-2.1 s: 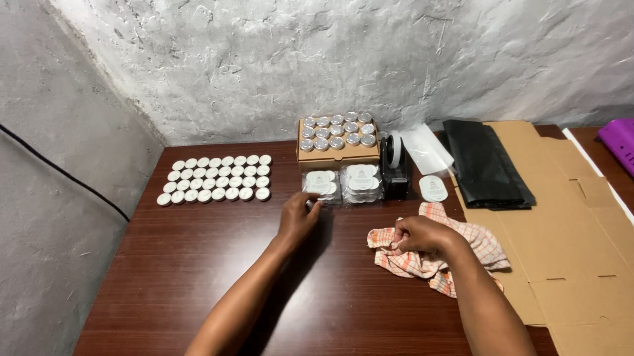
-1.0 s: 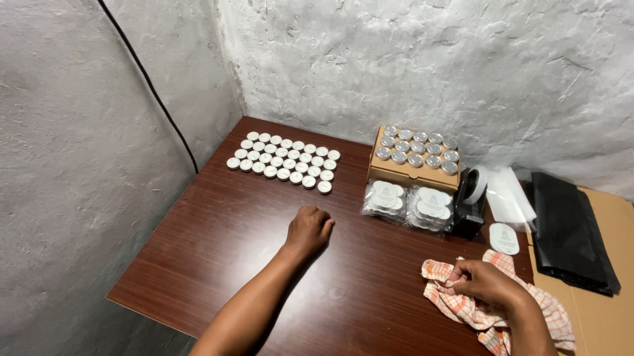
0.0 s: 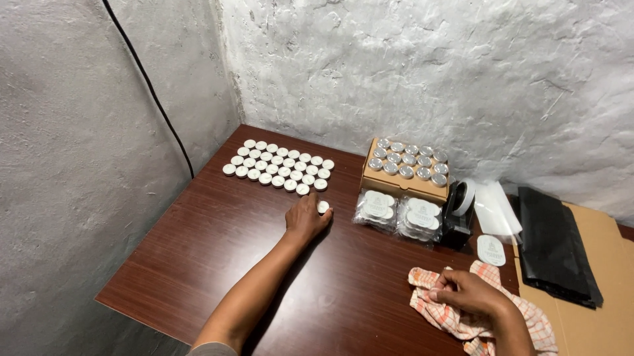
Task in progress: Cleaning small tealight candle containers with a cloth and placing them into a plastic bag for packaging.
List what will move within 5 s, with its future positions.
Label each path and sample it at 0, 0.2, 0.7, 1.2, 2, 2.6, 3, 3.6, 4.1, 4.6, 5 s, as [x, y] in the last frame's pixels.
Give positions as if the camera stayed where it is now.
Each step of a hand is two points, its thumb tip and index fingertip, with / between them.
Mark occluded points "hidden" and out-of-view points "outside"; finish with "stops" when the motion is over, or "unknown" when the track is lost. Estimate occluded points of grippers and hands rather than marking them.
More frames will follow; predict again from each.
orange and white checked cloth: [480, 310] [477, 308] [451, 294] [453, 288] [450, 281] stops
white tealight candle in metal cup: [323, 207] [327, 223] [354, 253] [370, 262] [365, 272] [375, 268] [374, 265] [374, 267] [374, 269] [373, 267] [372, 263]
left hand: [331, 210]/[315, 200] [336, 227]/[323, 215] [358, 261]/[354, 244] [367, 272]/[369, 252] [371, 282]/[376, 266] [371, 273]/[378, 256] [373, 273]/[371, 257] [373, 279]/[377, 259] [371, 274]/[379, 254] [371, 269]/[376, 254] [370, 266]/[370, 256]
right hand: [430, 295]/[439, 296] [421, 294]/[422, 295] [381, 293]/[383, 281] [391, 270]/[387, 263] [381, 282]/[375, 268] [379, 276]/[381, 262] [379, 274]/[381, 270] [380, 274]/[381, 266] [383, 275]/[384, 264] [377, 272]/[382, 265] [378, 271]/[381, 267]

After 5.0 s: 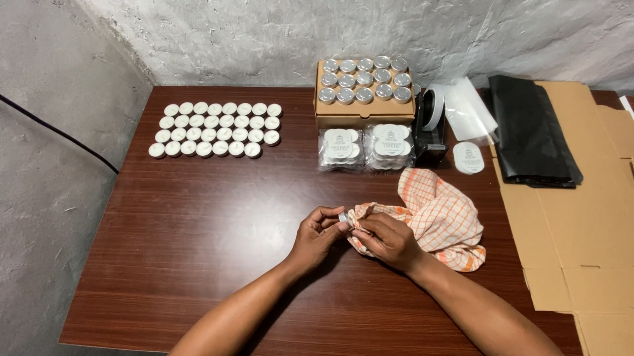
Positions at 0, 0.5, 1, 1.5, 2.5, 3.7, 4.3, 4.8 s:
white tealight candle in metal cup: [346, 220] [349, 224] [352, 228] [347, 225] hidden [346, 224] [348, 228] [351, 232]
left hand: [345, 223]/[343, 210] [352, 233]/[349, 216] [349, 235]/[345, 203] [345, 227]/[350, 209] [352, 234]/[349, 216] [345, 229]/[344, 209] [353, 239]/[350, 221] [349, 241]/[352, 216]
right hand: [353, 229]/[355, 224] [350, 239]/[349, 229] [359, 229]/[357, 221] [355, 230]/[354, 219] [354, 239]/[353, 232] [354, 236]/[356, 226] [353, 243]/[351, 236] [359, 236]/[358, 226]

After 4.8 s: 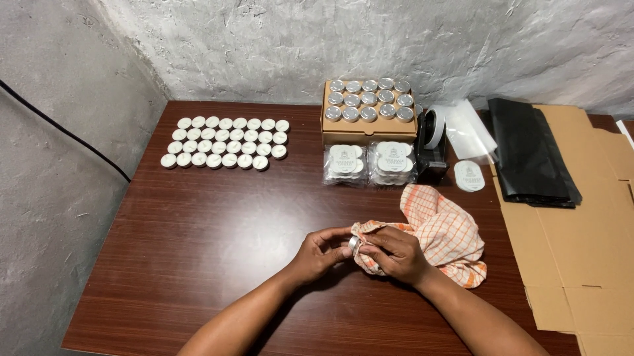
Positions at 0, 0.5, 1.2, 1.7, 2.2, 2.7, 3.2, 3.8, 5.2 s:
orange and white checked cloth: [430, 235] [430, 235] [430, 235] [442, 231] [457, 235] [460, 235] [457, 234] [451, 224] [459, 236]
white tealight candle in metal cup: [354, 244] [350, 237] [354, 247] [356, 239] [345, 225] [350, 206] stops
white tealight candle in metal cup: [261, 162] [261, 162] [261, 162] [261, 162] [261, 162] [261, 162] [261, 162] [261, 161] [319, 210]
left hand: [352, 252]/[355, 229] [349, 242]/[350, 223] [355, 254]/[353, 232] [358, 249]/[356, 227] [346, 238]/[344, 214] [352, 218]/[351, 195] [349, 217]/[342, 196] [270, 166]/[252, 153] [321, 219]/[315, 200]
right hand: [362, 247]/[361, 238] [356, 250]/[354, 240] [360, 251]/[356, 239] [375, 229]/[374, 217] [386, 225]/[388, 214] [386, 226]/[387, 216] [391, 229]/[389, 215] [392, 226]/[389, 212] [383, 231]/[382, 223]

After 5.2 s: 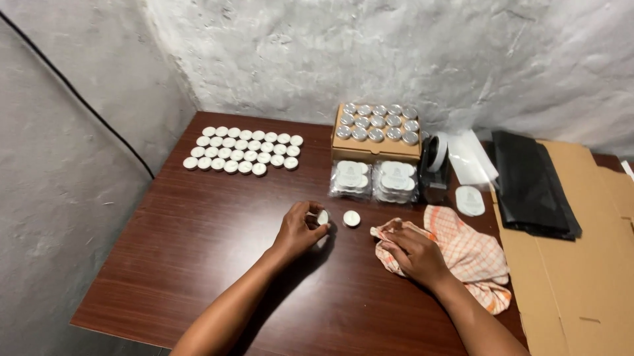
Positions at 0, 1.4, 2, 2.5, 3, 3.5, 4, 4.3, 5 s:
orange and white checked cloth: [454, 253] [437, 247] stops
white tealight candle in metal cup: [323, 219] hidden [361, 250] [360, 246] [363, 255] [365, 264] [361, 256] [360, 250] hidden
left hand: [324, 227]/[320, 209] [364, 267]/[366, 246] [362, 259]/[367, 239] [359, 252]/[361, 233] [363, 263]/[362, 246] [363, 271]/[366, 251] [360, 262]/[365, 245] [361, 259]/[360, 240] [360, 265]/[367, 253]
right hand: [381, 243]/[381, 235] [368, 264]/[362, 254] [372, 257]/[367, 241] [367, 259]/[368, 244] [371, 270]/[368, 256] [372, 265]/[370, 253] [370, 260]/[368, 247] [368, 263]/[368, 251] [368, 271]/[366, 256]

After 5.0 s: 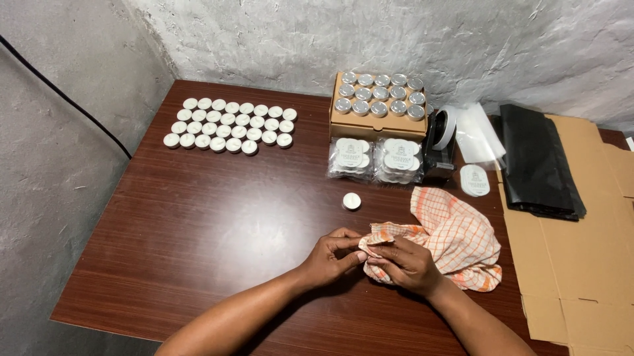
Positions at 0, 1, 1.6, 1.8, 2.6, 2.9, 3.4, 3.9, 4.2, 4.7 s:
white tealight candle in metal cup: hidden [365, 244] [365, 241] [365, 242] [365, 246] [364, 243] [366, 247] [368, 251] [367, 247] [347, 214]
left hand: [364, 256]/[371, 242] [361, 248]/[367, 234] [364, 252]/[364, 236] [365, 254]/[368, 234] [362, 251]/[371, 236] [364, 251]/[366, 235] [367, 256]/[368, 237] [367, 257]/[371, 229] [365, 255]/[369, 224] [349, 228]/[342, 198]
right hand: [372, 261]/[370, 246] [370, 253]/[372, 237] [373, 260]/[374, 246] [374, 263]/[372, 250] [374, 256]/[375, 240] [372, 259]/[376, 245] [375, 264]/[373, 251] [375, 254]/[376, 243] [376, 252]/[376, 241] [381, 238]/[381, 227]

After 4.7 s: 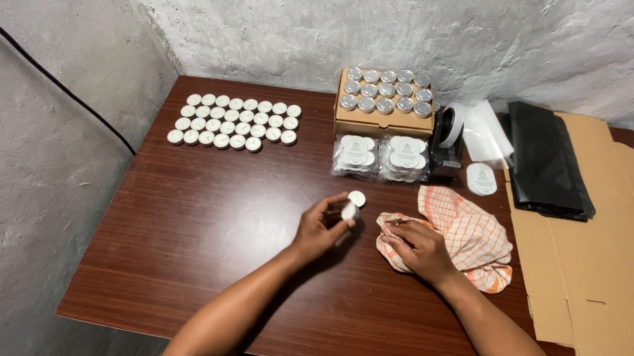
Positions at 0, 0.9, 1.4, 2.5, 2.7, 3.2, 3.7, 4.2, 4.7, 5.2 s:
orange and white checked cloth: [456, 237] [455, 239] [458, 233] [446, 221] [449, 225] [461, 239] [462, 239] [452, 235] stops
white tealight candle in metal cup: [350, 212] [334, 197] stops
white tealight candle in metal cup: [253, 143] [253, 143] [253, 143] [255, 149] [255, 152] [310, 181] [354, 219] [362, 234] [368, 239] [373, 244]
left hand: [352, 226]/[345, 196] [339, 211]/[332, 181] [282, 175]/[272, 160] [266, 151]/[251, 146] [267, 155]/[253, 148] [314, 190]/[307, 171] [350, 230]/[351, 207] [358, 247]/[360, 222] [364, 253]/[367, 229] [365, 256]/[365, 230]
right hand: [384, 237]/[385, 225] [384, 240]/[385, 226] [384, 241]/[384, 228] [381, 240]/[381, 225] [382, 240]/[382, 226] [385, 240]/[383, 226] [387, 239]/[386, 226] [380, 247]/[386, 223] [372, 255]/[369, 244] [380, 242]/[372, 232]

